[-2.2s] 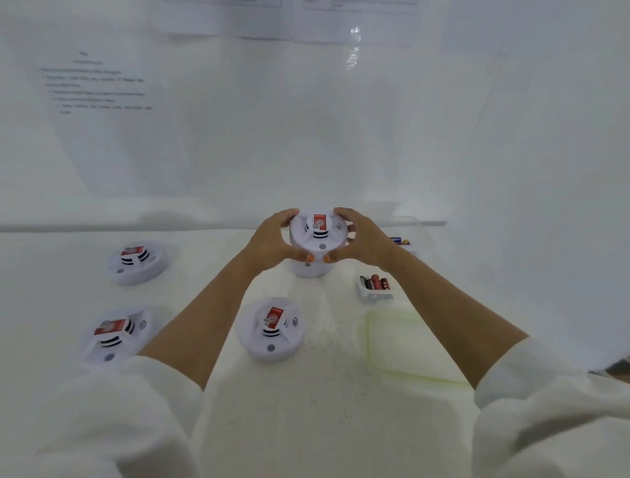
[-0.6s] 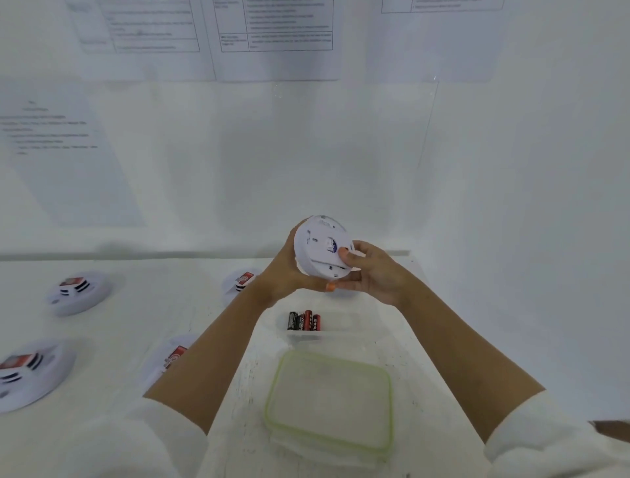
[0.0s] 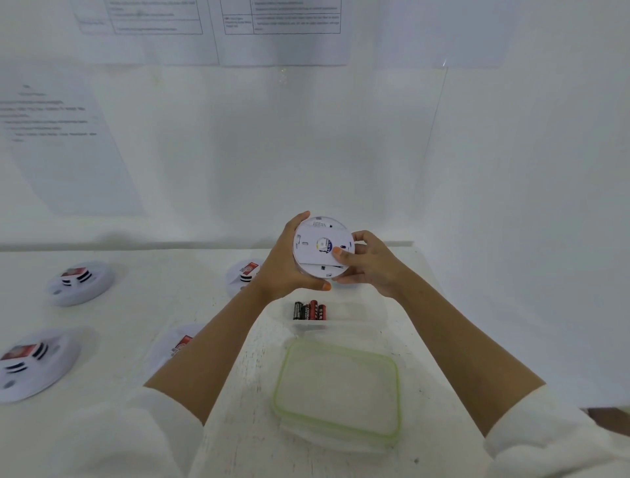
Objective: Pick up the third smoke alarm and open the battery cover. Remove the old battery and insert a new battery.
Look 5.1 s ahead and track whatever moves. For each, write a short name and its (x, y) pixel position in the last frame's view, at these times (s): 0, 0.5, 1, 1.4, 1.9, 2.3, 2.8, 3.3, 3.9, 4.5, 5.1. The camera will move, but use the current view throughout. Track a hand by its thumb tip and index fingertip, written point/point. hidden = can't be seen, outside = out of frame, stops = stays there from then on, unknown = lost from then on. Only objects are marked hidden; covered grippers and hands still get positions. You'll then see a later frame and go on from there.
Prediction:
white round smoke alarm: (323, 247) (323, 250) (319, 244) (319, 251) (315, 253) (316, 252) (312, 248) (302, 261) (262, 304) (265, 312) (280, 269)
white plastic battery cover: (324, 245) (324, 248) (322, 243) (322, 250) (318, 252) (318, 251) (314, 248) (309, 263) (328, 353) (336, 390) (336, 390)
blue and yellow battery: hidden hidden hidden hidden hidden hidden hidden hidden (274, 304) (278, 313) (291, 268)
blue and yellow battery: hidden hidden hidden hidden hidden hidden hidden hidden (284, 306) (289, 315) (300, 270)
left hand: (331, 290)/(311, 218) (329, 289)/(317, 220) (323, 283)/(318, 220) (324, 290)/(321, 225) (320, 292)/(319, 228) (318, 290)/(316, 228) (314, 287)/(313, 223) (306, 301)/(303, 236) (268, 359)/(258, 274) (272, 371)/(263, 278) (281, 316)/(279, 241)
right hand: (331, 250)/(342, 242) (331, 254)/(342, 242) (319, 262)/(313, 216) (320, 271)/(313, 226) (315, 277)/(314, 236) (316, 277)/(310, 236) (316, 272)/(307, 231) (312, 289)/(302, 243) (337, 387)/(319, 331) (297, 320)/(297, 301) (288, 280)/(288, 254)

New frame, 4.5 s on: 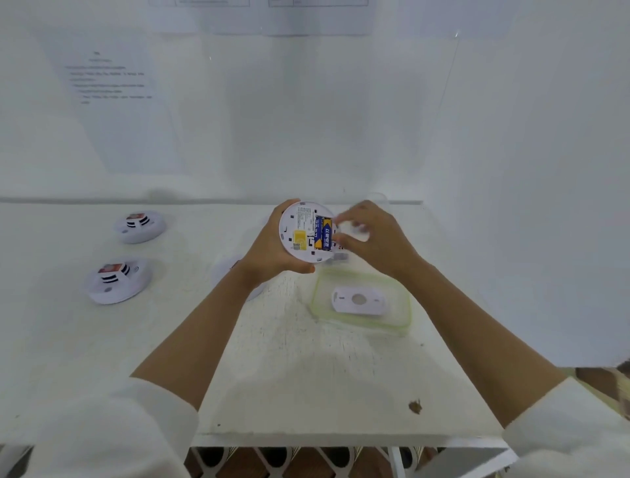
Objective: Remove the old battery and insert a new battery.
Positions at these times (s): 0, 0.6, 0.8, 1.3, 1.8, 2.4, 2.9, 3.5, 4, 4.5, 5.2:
white round smoke alarm: (309, 232) (315, 206) (319, 202) (324, 198) (319, 198) (310, 196) (312, 196) (323, 198) (323, 194) (313, 193) (315, 191)
blue and yellow battery: (319, 233) (324, 206) (328, 201) (333, 198) (330, 200) (354, 222) (350, 248) stops
blue and yellow battery: (327, 235) (331, 206) (334, 201) (340, 199) (336, 202) (324, 197) (326, 197) (336, 201) (344, 179) (360, 251) (360, 251)
left hand: (315, 273)/(306, 207) (318, 241)/(314, 185) (320, 235)/(317, 182) (325, 232)/(322, 179) (321, 230)/(315, 180) (315, 226)/(306, 177) (316, 227)/(307, 176) (327, 229)/(318, 178) (324, 228)/(316, 178) (319, 225)/(308, 175) (320, 221)/(309, 176)
right hand: (334, 236)/(334, 223) (322, 214)/(321, 196) (327, 209)/(326, 194) (340, 220)/(340, 207) (326, 210)/(327, 200) (349, 241)/(354, 225) (345, 235)/(351, 233) (328, 195)/(338, 190) (340, 176)/(346, 167) (354, 233)/(361, 234) (347, 221)/(352, 218)

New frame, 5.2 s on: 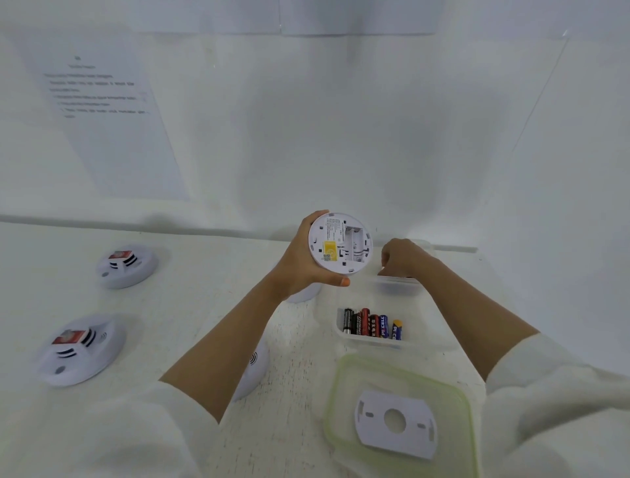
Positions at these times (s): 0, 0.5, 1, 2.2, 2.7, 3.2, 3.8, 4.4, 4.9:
white round smoke alarm: (340, 243) (341, 244) (338, 247) (348, 237) (343, 235) (343, 234) (348, 238) (350, 246) (347, 277)
black battery: hidden (363, 230) (350, 246) (359, 240) (353, 234) (353, 233) (360, 237) (363, 246) (360, 279)
blue and yellow battery: hidden (399, 268) (399, 268) (399, 268) (399, 268) (386, 252) (370, 232) (373, 246) (371, 278)
left hand: (344, 286)/(333, 221) (346, 288)/(334, 221) (345, 289)/(332, 222) (359, 282)/(340, 212) (352, 278)/(336, 213) (347, 274)/(335, 212) (353, 285)/(337, 214) (360, 296)/(344, 221) (352, 334)/(342, 247)
right hand: (379, 274)/(386, 269) (362, 236)/(369, 222) (354, 254)/(353, 241) (355, 245)/(354, 220) (386, 256)/(387, 254) (382, 263)/(384, 255) (364, 221)/(372, 213) (372, 234)/(369, 231) (383, 279)/(378, 250)

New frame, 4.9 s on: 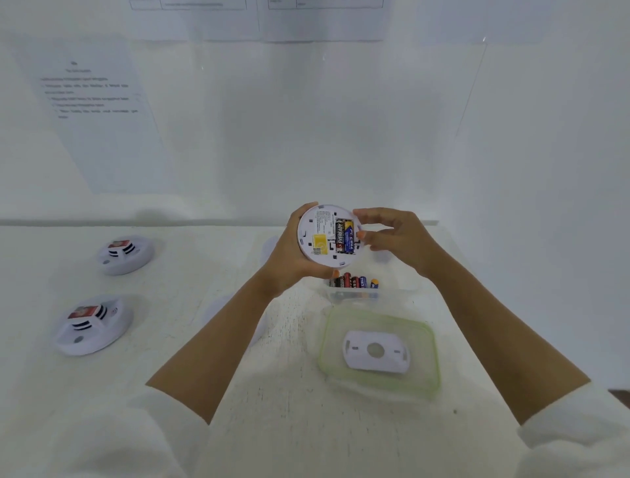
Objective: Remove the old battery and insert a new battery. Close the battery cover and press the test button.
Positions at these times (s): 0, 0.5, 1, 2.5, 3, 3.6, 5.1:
white round smoke alarm: (329, 236) (331, 288) (324, 311) (331, 306) (327, 296) (334, 258) (330, 253)
white plastic battery cover: (376, 351) (376, 351) (374, 350) (378, 340) (376, 277) (336, 255) (332, 251)
black battery: (340, 236) (342, 288) (336, 312) (342, 307) (339, 296) hidden hidden
blue and yellow battery: (348, 237) (355, 299) (351, 327) (359, 322) (354, 313) hidden hidden
left hand: (337, 279)/(323, 213) (340, 342)/(323, 261) (333, 369)/(313, 281) (341, 362)/(321, 272) (339, 350)/(321, 264) (340, 303)/(330, 231) (342, 296)/(325, 231)
right hand: (358, 234)/(352, 212) (378, 301)/(372, 279) (377, 377)/(372, 329) (376, 367)/(373, 320) (378, 307)/(373, 260) (335, 277)/(324, 230) (325, 269)/(323, 228)

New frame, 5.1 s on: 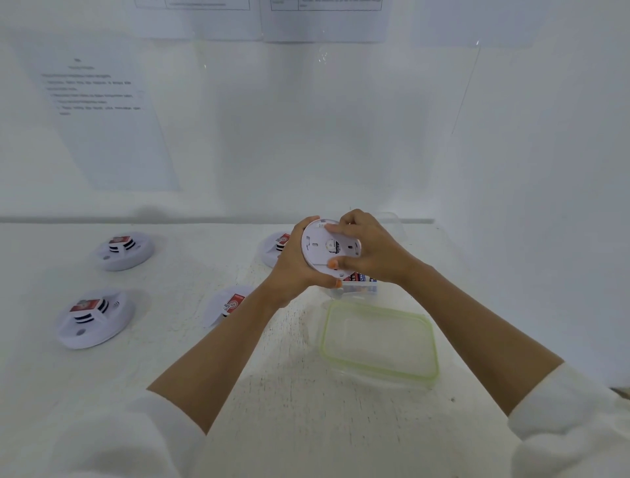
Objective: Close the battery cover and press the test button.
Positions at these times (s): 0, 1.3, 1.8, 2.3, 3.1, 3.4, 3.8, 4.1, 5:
white round smoke alarm: (331, 248) (256, 235) (191, 236) (199, 243) stops
left hand: (343, 289)/(325, 227) (264, 264)/(247, 199) (184, 248)/(187, 216) (192, 257)/(194, 224) stops
right hand: (326, 263)/(324, 224) (267, 243)/(268, 218) (188, 251)/(205, 216) (190, 254)/(214, 223) (198, 259)/(217, 226) (197, 257)/(215, 224) (200, 257)/(205, 229) stops

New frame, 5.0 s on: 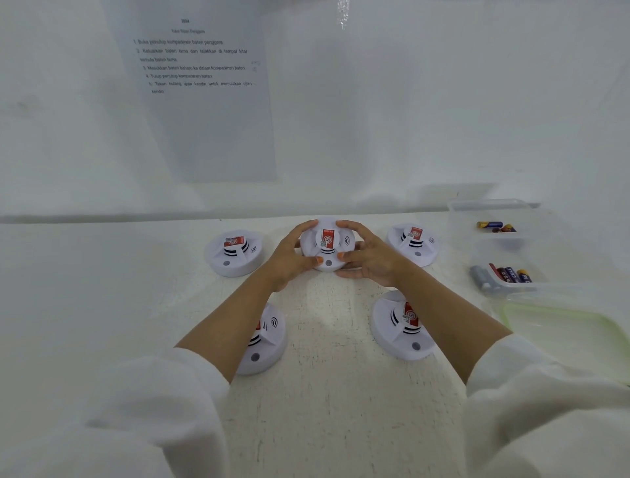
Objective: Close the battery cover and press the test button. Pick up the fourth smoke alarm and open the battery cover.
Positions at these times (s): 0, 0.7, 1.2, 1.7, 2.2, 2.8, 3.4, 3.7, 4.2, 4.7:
white round smoke alarm: (259, 337) (259, 337) (259, 337) (259, 337) (259, 337) (259, 337) (259, 337) (259, 337) (250, 335) (284, 304)
left hand: (323, 260)/(318, 225) (325, 259)/(319, 225) (325, 260)/(319, 225) (324, 261)/(319, 225) (325, 259)/(319, 224) (321, 255)/(315, 228) (279, 259)/(278, 237) (248, 301)/(253, 276) (234, 380)/(239, 331) (273, 356)/(276, 275)
right hand: (335, 260)/(332, 229) (335, 260)/(332, 229) (335, 259)/(332, 229) (335, 259)/(332, 229) (336, 258)/(331, 227) (332, 252)/(331, 229) (321, 247)/(327, 218) (285, 297)/(296, 257) (252, 374)/(273, 301) (284, 346)/(301, 276)

